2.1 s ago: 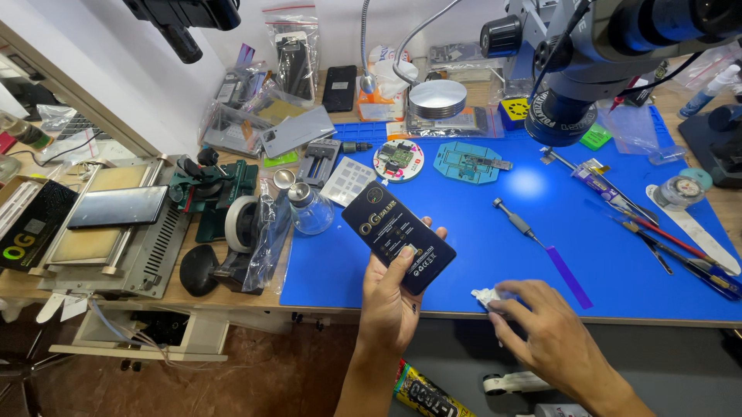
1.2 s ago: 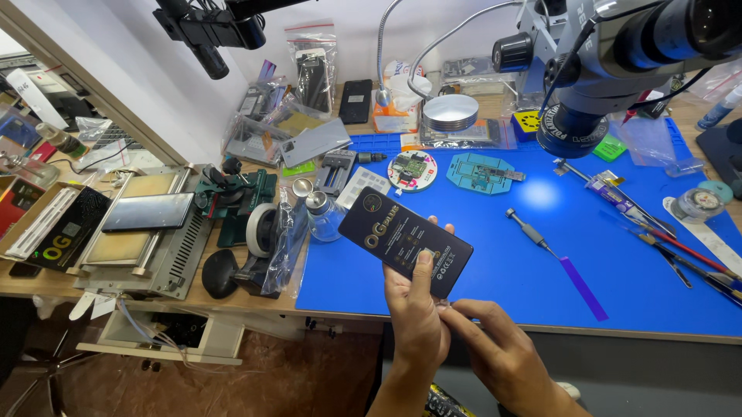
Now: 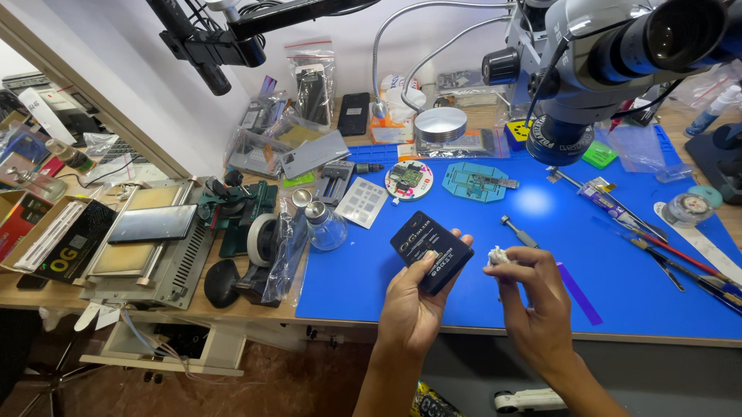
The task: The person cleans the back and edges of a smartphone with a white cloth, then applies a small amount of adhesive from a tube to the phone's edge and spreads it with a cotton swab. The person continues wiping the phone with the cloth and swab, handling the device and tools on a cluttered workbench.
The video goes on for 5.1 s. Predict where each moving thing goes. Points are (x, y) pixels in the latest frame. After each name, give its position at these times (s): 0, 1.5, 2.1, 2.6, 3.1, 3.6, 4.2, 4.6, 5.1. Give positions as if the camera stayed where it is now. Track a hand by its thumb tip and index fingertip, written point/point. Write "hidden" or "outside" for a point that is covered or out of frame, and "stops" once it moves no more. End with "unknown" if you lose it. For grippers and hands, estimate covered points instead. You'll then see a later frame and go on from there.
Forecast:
black smartphone with printed screen film: (431, 251) (432, 293) (465, 314) (472, 336) (440, 271) (408, 266) (408, 269) (408, 268) (411, 278)
crumpled white cloth: (499, 257) (510, 281) (530, 278) stops
left hand: (432, 254)/(444, 236) (446, 306)/(445, 286) (472, 334)/(474, 312) (467, 360)/(470, 324) (424, 285)/(411, 260) (389, 276)/(384, 257) (388, 279)/(390, 263) (386, 279)/(388, 262) (397, 289)/(383, 267)
right hand: (502, 274)/(492, 270) (506, 293)/(490, 284) (475, 317)/(464, 292) (489, 306)/(494, 303) (480, 273)/(483, 265) (485, 283)/(473, 283) (424, 323)/(431, 318) (437, 311)/(436, 305) (464, 290)/(496, 265)

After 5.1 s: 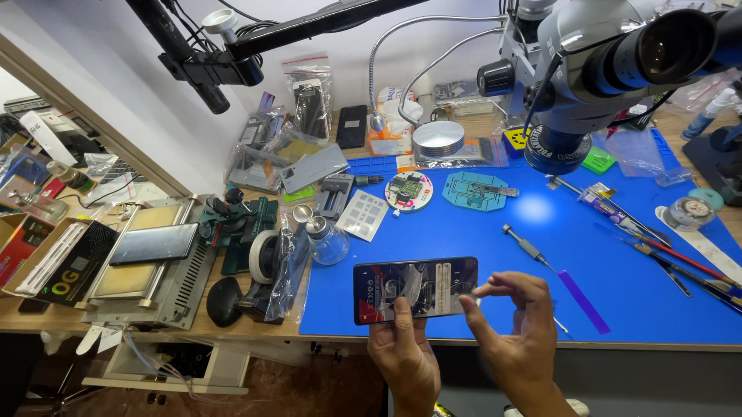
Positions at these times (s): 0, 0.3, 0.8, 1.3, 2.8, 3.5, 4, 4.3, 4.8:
black smartphone with printed screen film: (415, 291) (417, 292) (430, 299) (438, 306) (462, 353) (468, 360) stops
left hand: (401, 303)/(387, 280) (404, 303)/(394, 280) (421, 311)/(418, 293) (438, 316)/(440, 303) (461, 337)/(465, 317) (465, 342)/(469, 316) (462, 342)/(466, 319) (451, 327)/(464, 327) (455, 341)/(462, 334)
right hand: (469, 302)/(500, 276) (452, 341)/(479, 286) (451, 326)/(485, 271) (452, 312)/(464, 292) (477, 331)/(468, 322) (477, 335)/(479, 308) (482, 339)/(472, 323) (484, 348)/(471, 330) (480, 333)/(480, 335)

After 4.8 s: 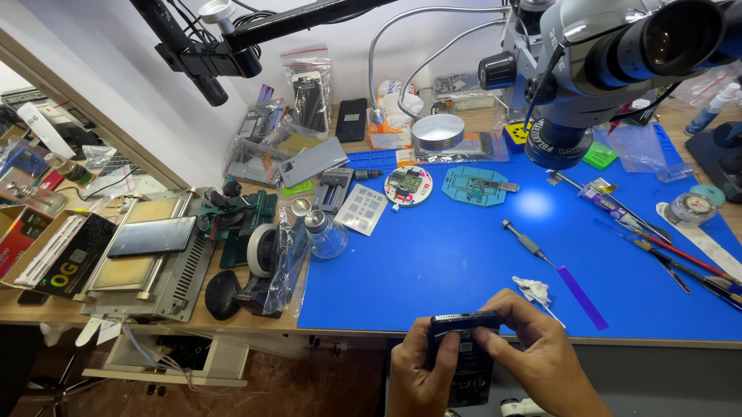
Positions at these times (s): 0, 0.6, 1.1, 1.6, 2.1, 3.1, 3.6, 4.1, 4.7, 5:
black smartphone with printed screen film: (463, 357) (465, 356) (476, 370) (481, 374) (485, 375) (365, 375) (352, 374) (353, 373) (367, 359) (408, 344)
crumpled white cloth: (532, 290) (532, 290) (532, 290) (532, 290) (532, 290) (411, 246) (326, 219) (323, 219) (403, 240) (487, 290)
left hand: (453, 337)/(461, 330) (469, 360)/(465, 340) (477, 368)/(476, 353) (481, 381)/(483, 363) (485, 377)/(484, 359) (357, 356)/(352, 346) (344, 360)/(339, 355) (346, 357)/(342, 353) (371, 349)/(366, 338) (413, 344)/(411, 333)
right hand: (479, 329)/(479, 330) (482, 359)/(478, 343) (491, 367)/(484, 350) (512, 387)/(502, 355) (506, 376)/(501, 355) (411, 249)/(394, 242) (316, 228)/(324, 214) (339, 209)/(318, 208) (394, 247)/(399, 243) (489, 283)/(485, 288)

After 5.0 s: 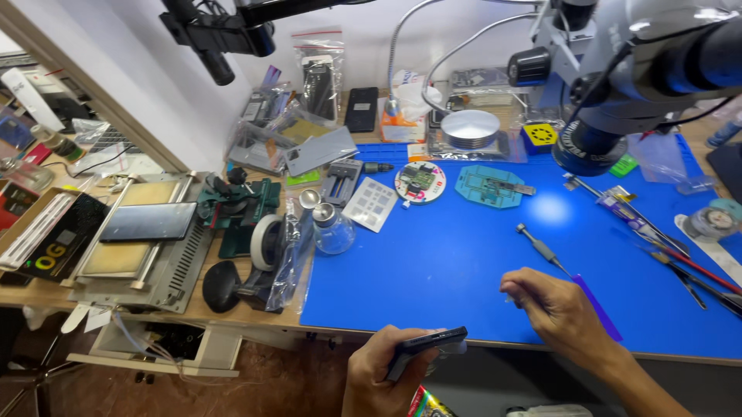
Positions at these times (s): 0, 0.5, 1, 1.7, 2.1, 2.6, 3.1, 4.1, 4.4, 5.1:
black smartphone with printed screen film: (427, 350) (464, 378) (484, 383) (518, 415) (503, 410) (466, 379) (521, 374) (514, 384) (510, 391) (501, 389)
crumpled white cloth: (510, 297) (553, 334) (553, 346) (517, 387) (535, 407) (576, 336) (558, 346) (530, 373) (529, 378) (524, 371)
left hand: (433, 350)/(431, 339) (472, 353)/(477, 344) (490, 361)/(490, 349) outside/(533, 407) outside/(518, 412) (470, 362)/(472, 351) (528, 368)/(520, 356) (517, 378)/(513, 367) (516, 380)/(512, 370) (508, 386)/(507, 366)
right hand: (507, 288)/(502, 293) (555, 351)/(546, 330) (569, 361)/(548, 330) (522, 392)/(510, 393) (524, 402)/(517, 412) (567, 349)/(562, 324) (551, 353)/(560, 349) (535, 371)/(532, 365) (524, 377)/(521, 376) (514, 381)/(503, 370)

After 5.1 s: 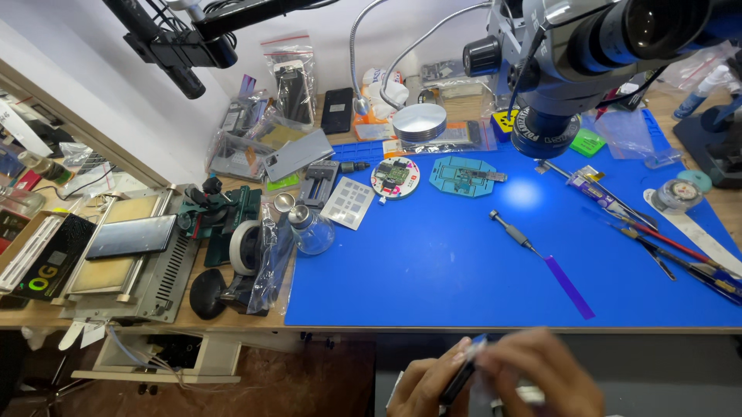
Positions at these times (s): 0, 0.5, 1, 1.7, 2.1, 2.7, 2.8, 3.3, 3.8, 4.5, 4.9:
black smartphone with printed screen film: (461, 372) (461, 373) (466, 384) (455, 392) (438, 372) (456, 370) (457, 369) (471, 372) (472, 376) (469, 358) (472, 351)
crumpled white cloth: (480, 353) (564, 290) (491, 356) (445, 351) (507, 339) (567, 301) (566, 301) (533, 352) (542, 362) (537, 363) (464, 351)
left hand: (470, 369)/(466, 350) (463, 362)/(457, 352) (478, 376)/(478, 358) (466, 375)/(467, 366) (445, 370)/(443, 355) (466, 369)/(458, 351) (468, 369)/(460, 350) (469, 373)/(473, 359) (470, 408)/(478, 376) (481, 355)/(477, 336) (469, 357)/(481, 334)
right hand: (478, 365)/(467, 354) (593, 286)/(588, 273) (506, 371)/(488, 353) (460, 364)/(446, 354) (511, 347)/(501, 342) (568, 296)/(553, 292) (568, 301)/(552, 280) (540, 329)/(539, 326) (538, 350)/(538, 332) (541, 347)/(537, 333) (488, 401)/(464, 357)

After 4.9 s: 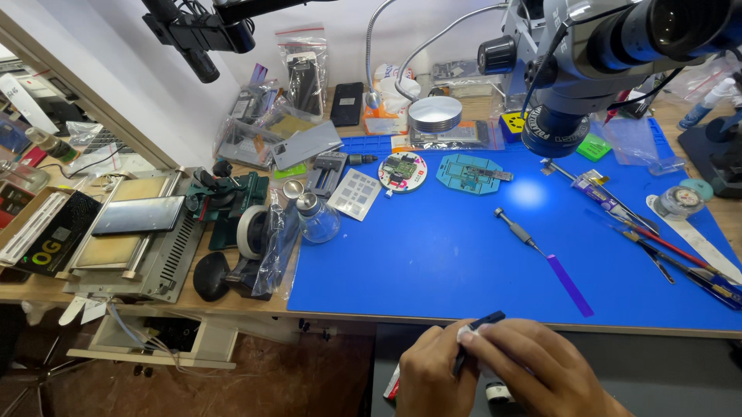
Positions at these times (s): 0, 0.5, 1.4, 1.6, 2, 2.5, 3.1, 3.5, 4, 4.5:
black smartphone with printed screen film: (473, 338) (468, 334) (448, 359) (445, 364) (453, 373) (436, 359) (446, 360) (446, 352) stops
crumpled white cloth: (467, 335) (456, 339) (472, 318) (506, 327) (444, 317) (519, 398) (502, 404) stops
left hand: (470, 344)/(483, 322) (463, 345)/(468, 322) (461, 336)/(464, 320) (456, 334)/(460, 325) (461, 336)/(464, 335) (442, 326)/(447, 324) (455, 335)/(459, 323) (454, 337)/(461, 321) (444, 329)/(451, 312) (448, 334)/(455, 317)
right hand: (489, 384)/(467, 342) (481, 370)/(460, 340) (477, 333)/(470, 310) (501, 325)/(494, 307) (453, 328)/(449, 313) (505, 355)/(490, 345) (460, 331)/(465, 327) (459, 325)/(463, 315) (458, 337)/(456, 306) (461, 318)/(454, 309)

